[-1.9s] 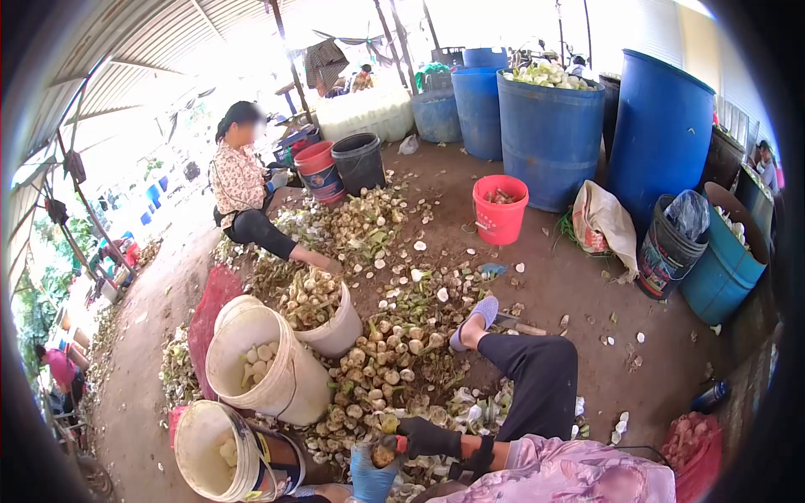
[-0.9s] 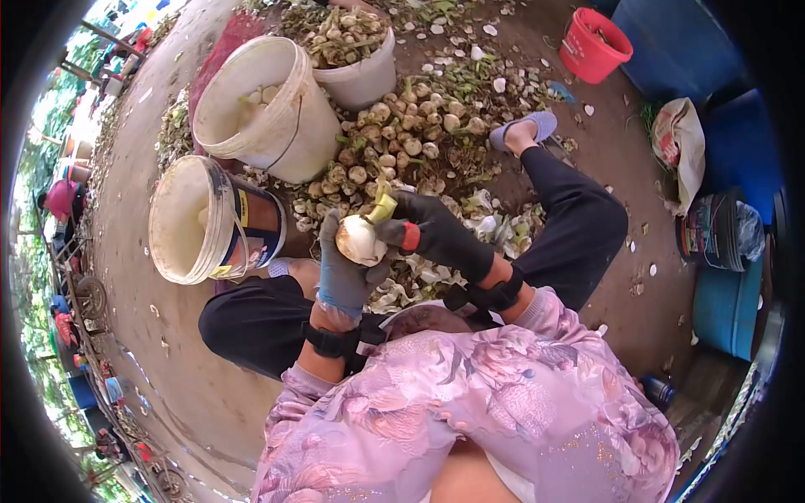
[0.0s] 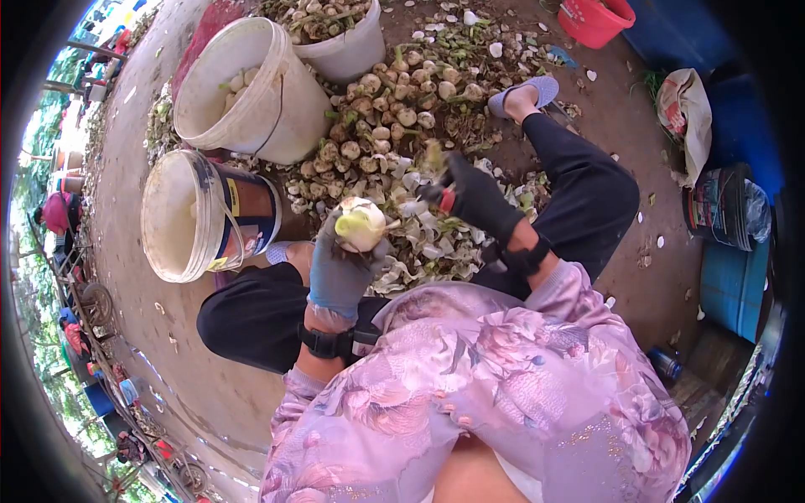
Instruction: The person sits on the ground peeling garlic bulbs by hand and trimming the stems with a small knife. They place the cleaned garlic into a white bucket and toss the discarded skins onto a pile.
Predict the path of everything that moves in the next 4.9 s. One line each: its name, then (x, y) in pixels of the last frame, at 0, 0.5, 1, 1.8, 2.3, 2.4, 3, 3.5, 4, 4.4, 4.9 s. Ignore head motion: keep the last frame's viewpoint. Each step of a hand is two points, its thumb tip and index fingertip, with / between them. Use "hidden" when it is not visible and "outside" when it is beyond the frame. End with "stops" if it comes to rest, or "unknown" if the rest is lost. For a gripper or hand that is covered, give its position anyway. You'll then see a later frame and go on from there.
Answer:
garlic bulb: (361, 225) (374, 243) (373, 248) (367, 258) (362, 246) (360, 257) (365, 225) (408, 158) (362, 195) (352, 204) (346, 206)
left hand: (325, 216)/(360, 207) (344, 239)/(369, 218) (342, 228)/(381, 238) (372, 270)/(380, 240) (341, 237)/(362, 226) (340, 242)/(365, 234) (337, 219)/(347, 221) (369, 250)/(364, 240) (329, 192)/(355, 174) (356, 213)/(343, 183) (311, 212)/(350, 195)
right hand: (428, 191)/(445, 171) (430, 176)/(435, 169) (381, 223)/(384, 221) (470, 141)/(460, 137) (395, 245)/(399, 236) (413, 224)/(412, 218) (365, 213)/(351, 201) (429, 135)/(396, 142) (409, 164)/(392, 161) (375, 217)/(388, 207) (394, 193)/(400, 192)

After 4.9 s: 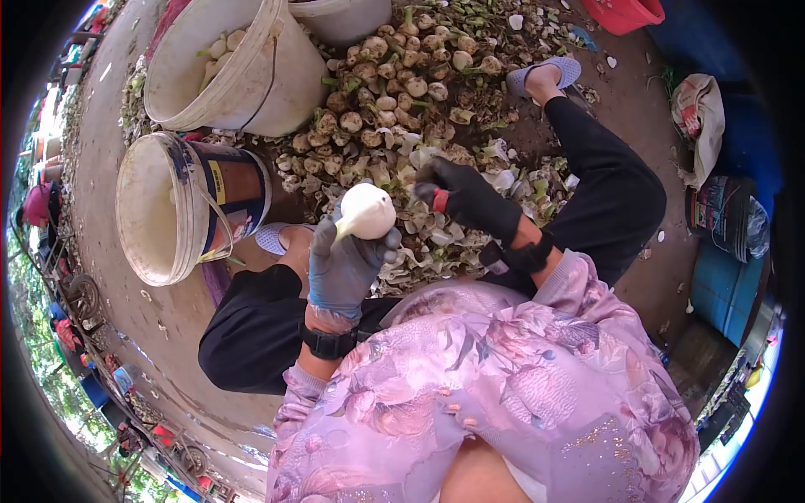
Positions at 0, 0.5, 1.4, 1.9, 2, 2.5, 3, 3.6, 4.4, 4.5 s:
garlic bulb: (367, 211) (376, 230) (380, 235) (377, 244) (384, 242) (455, 242) (385, 215) (378, 225) hidden hidden
left hand: (325, 224)/(370, 194) (346, 235)/(375, 205) (367, 241)/(389, 222) (365, 249)/(377, 226) (387, 257)/(385, 225) (457, 273)/(455, 233) (363, 222)/(387, 191) (376, 242)/(374, 211) (303, 130)/(307, 132) (336, 119)/(322, 109)
right hand: (420, 191)/(425, 187) (414, 242)/(411, 228) (440, 215)/(433, 204) (419, 237)/(425, 220) (415, 259)/(418, 235) (475, 243)/(476, 234) (450, 218)/(443, 218) (423, 204)/(425, 195) (422, 218)/(424, 201) (421, 216)/(424, 201)

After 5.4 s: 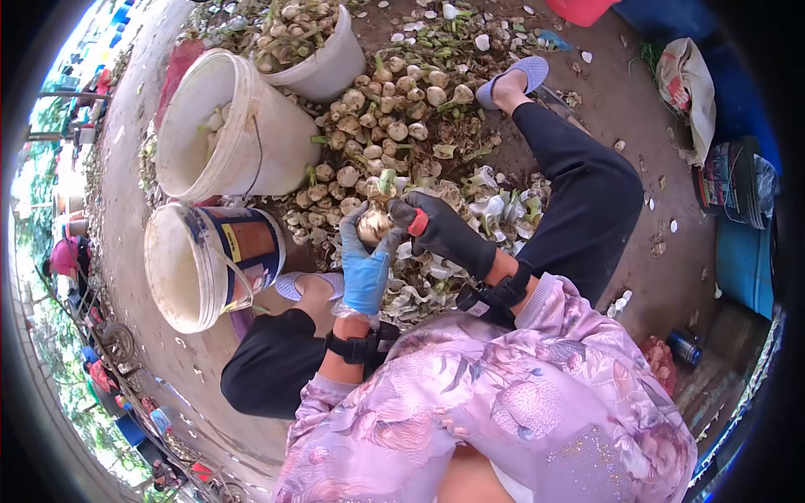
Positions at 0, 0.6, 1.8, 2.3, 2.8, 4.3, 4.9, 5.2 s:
garlic bulb: (374, 225) (380, 277) (379, 281) (379, 275) (366, 288) hidden hidden hidden
garlic bulb: hidden hidden hidden hidden hidden (345, 172) (374, 216) (365, 265)
left hand: (395, 230)/(373, 211) (410, 280)/(361, 245) (358, 260)/(367, 249) (357, 268)/(363, 246) (347, 275)/(340, 248) (359, 166)/(334, 162) (385, 228)/(367, 205) (390, 275)/(360, 248)
right hand: (391, 214)/(402, 219) (410, 255)/(409, 264) (419, 277)/(411, 272) (419, 248)/(417, 232) (406, 271)/(410, 262) (404, 245)/(408, 224) (395, 209)/(396, 210) (374, 247)/(381, 251)

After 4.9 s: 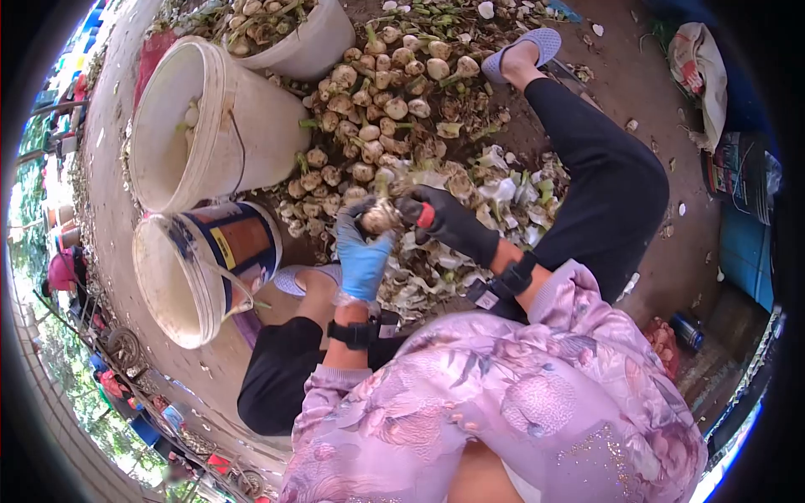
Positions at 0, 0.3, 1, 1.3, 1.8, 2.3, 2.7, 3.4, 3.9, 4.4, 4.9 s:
garlic bulb: (380, 218) (376, 285) (390, 285) (377, 286) (395, 303) (350, 276) (165, 125) hidden hidden hidden hidden
garlic bulb: hidden hidden hidden hidden hidden hidden hidden (380, 199) (383, 293) (391, 297) (400, 296)
left hand: (393, 230)/(370, 204) (404, 292)/(369, 266) (344, 270)/(375, 259) (333, 256)/(354, 245) (382, 289)/(396, 270) (299, 264)/(323, 250) (291, 149)/(303, 149) (375, 202)/(365, 185) (412, 296)/(370, 271) (415, 304)/(377, 271) (375, 294)/(389, 267)
right hand: (404, 210)/(404, 208) (387, 269)/(394, 269) (428, 291)/(415, 282) (443, 307)/(431, 299) (404, 299)/(421, 273) (417, 266)/(403, 248) (407, 255)/(416, 252) (412, 203)/(407, 190) (388, 278)/(399, 261) (417, 285)/(407, 274) (424, 269)/(408, 254)

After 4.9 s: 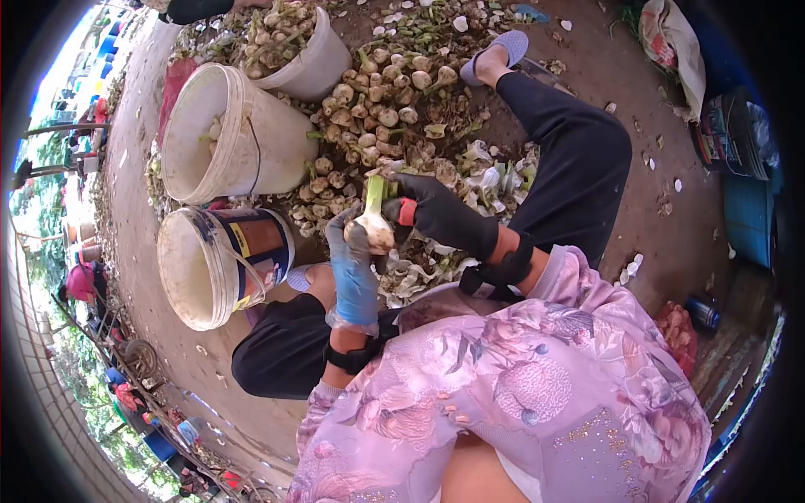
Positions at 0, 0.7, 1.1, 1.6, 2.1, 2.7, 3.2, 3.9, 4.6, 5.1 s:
garlic bulb: (371, 233) (372, 232) (376, 234) (326, 230) hidden hidden hidden hidden hidden hidden
garlic bulb: hidden hidden hidden hidden hidden (363, 185) (357, 245) (377, 234) (369, 247) (353, 227)
left hand: (347, 223)/(365, 214) (350, 212)/(360, 202) (357, 218)/(363, 204) (293, 225)/(312, 207) (353, 180)/(349, 175) (377, 183)/(357, 171) (368, 248)/(352, 222) (376, 225)/(371, 217) (360, 232)/(360, 223) (320, 221)/(338, 211)
right hand: (388, 206)/(377, 199) (429, 189)/(425, 178) (397, 227)/(397, 219) (390, 266)/(377, 262) (389, 230)/(398, 223) (400, 166)/(395, 168) (374, 229)/(382, 233) (404, 251)/(393, 250) (391, 247)/(397, 240) (377, 239)/(376, 234)

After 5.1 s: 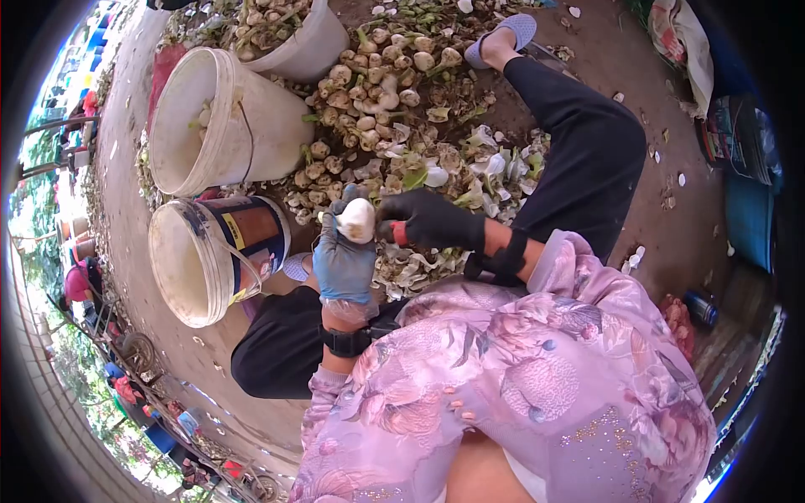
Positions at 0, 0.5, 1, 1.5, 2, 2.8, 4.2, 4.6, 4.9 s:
garlic bulb: (356, 220) (349, 212) (167, 168) hidden hidden hidden hidden hidden hidden
garlic bulb: hidden hidden hidden (384, 146) (402, 180) (380, 214) (370, 242) (374, 242) (364, 238)
left hand: (320, 215)/(340, 203) (325, 208)/(330, 201) (183, 189)/(196, 163) (394, 146)/(369, 144) (416, 189)/(396, 170) (357, 218)/(358, 205) (332, 235)/(359, 212) (350, 219)/(366, 213) (321, 216)/(352, 216)
right hand: (383, 234)/(381, 228) (404, 227)/(410, 219) (418, 215)/(426, 213) (413, 185)/(421, 183) (410, 171)/(412, 159) (406, 199)/(395, 198) (442, 217)/(443, 212) (399, 244)/(396, 231) (421, 221)/(419, 217)

